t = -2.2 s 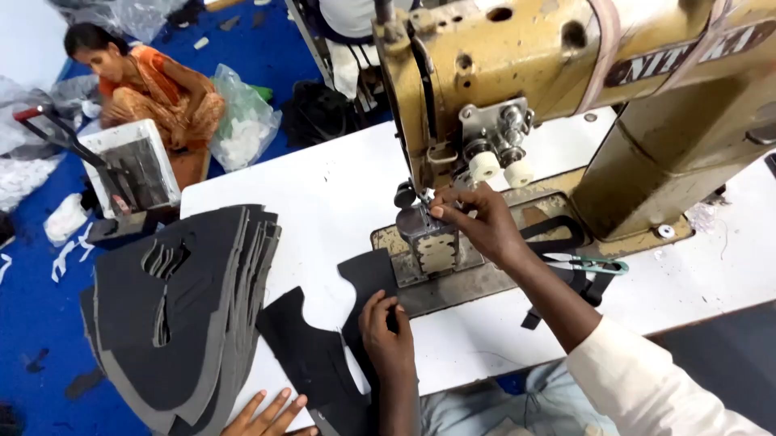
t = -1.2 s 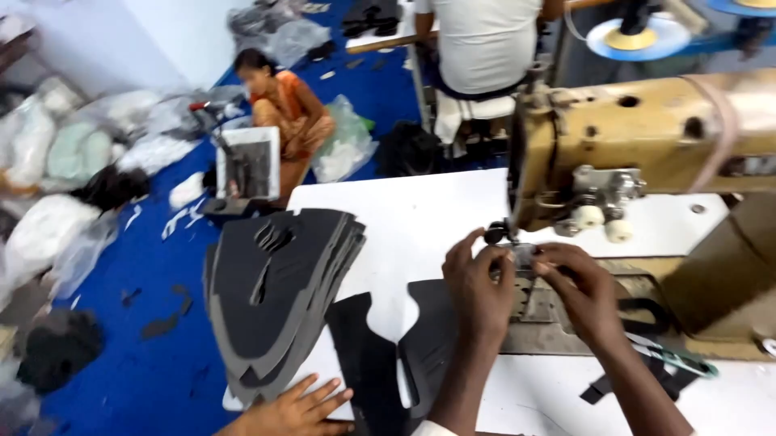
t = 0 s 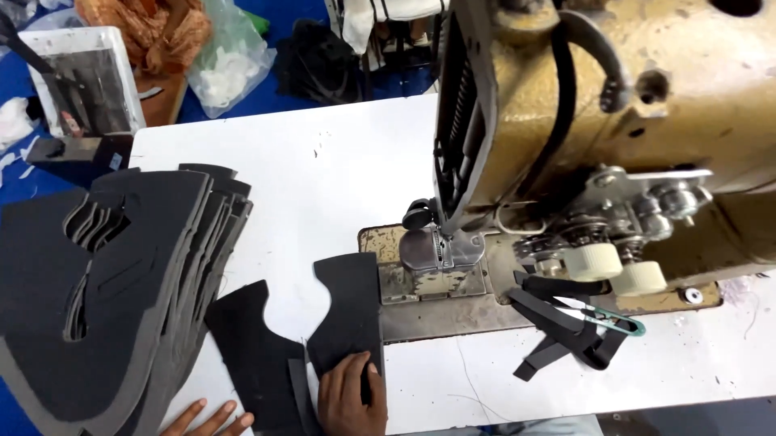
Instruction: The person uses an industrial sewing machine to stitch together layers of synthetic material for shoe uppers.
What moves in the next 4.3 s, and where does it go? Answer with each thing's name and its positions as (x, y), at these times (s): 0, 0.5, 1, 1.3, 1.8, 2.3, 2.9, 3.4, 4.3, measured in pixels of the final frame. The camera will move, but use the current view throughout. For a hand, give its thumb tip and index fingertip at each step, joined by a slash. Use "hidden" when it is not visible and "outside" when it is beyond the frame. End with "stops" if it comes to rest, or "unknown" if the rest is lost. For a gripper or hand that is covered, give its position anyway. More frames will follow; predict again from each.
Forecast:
left hand: (368, 367)/(364, 358) (367, 365)/(362, 354) (366, 363)/(364, 354) (365, 362)/(361, 351) (367, 367)/(363, 359) (370, 368)/(367, 357) (370, 369)/(366, 359) (368, 367)/(362, 356) (429, 265)/(403, 241)

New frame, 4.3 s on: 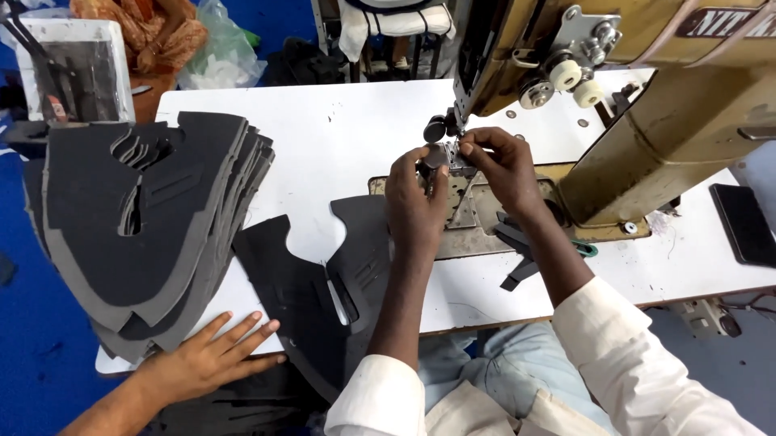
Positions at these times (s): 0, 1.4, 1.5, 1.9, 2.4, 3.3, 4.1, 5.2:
left hand: (444, 170)/(424, 153) (450, 161)/(438, 152) (455, 157)/(444, 149) (451, 149)/(442, 145) (452, 151)/(445, 151) (445, 223)/(440, 225) (415, 176)/(416, 176) (519, 222)/(509, 224)
right hand: (465, 149)/(462, 145) (464, 149)/(462, 146) (463, 148)/(461, 146) (461, 148)/(458, 145) (462, 150)/(459, 145) (475, 159)/(484, 141) (537, 160)/(529, 160) (544, 259)/(538, 265)

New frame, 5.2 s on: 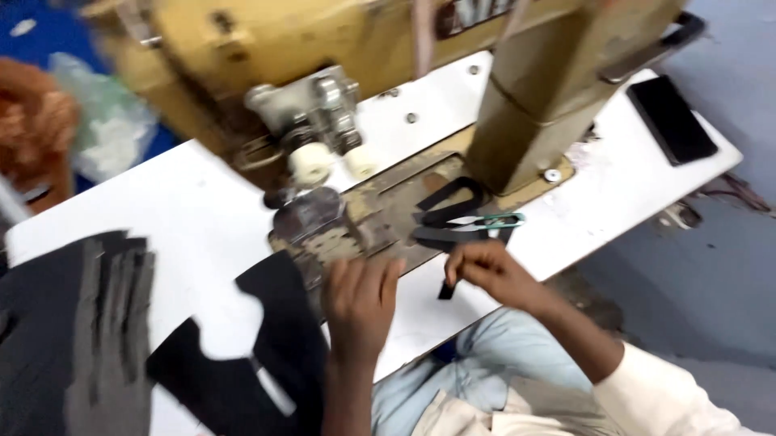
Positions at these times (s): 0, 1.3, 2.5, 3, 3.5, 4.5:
green-handled thread snips: (487, 222) (409, 322) (515, 217) stops
left hand: (400, 262)/(390, 270) outside outside outside outside outside
right hand: (459, 270)/(454, 280) (393, 333)/(401, 317) unknown

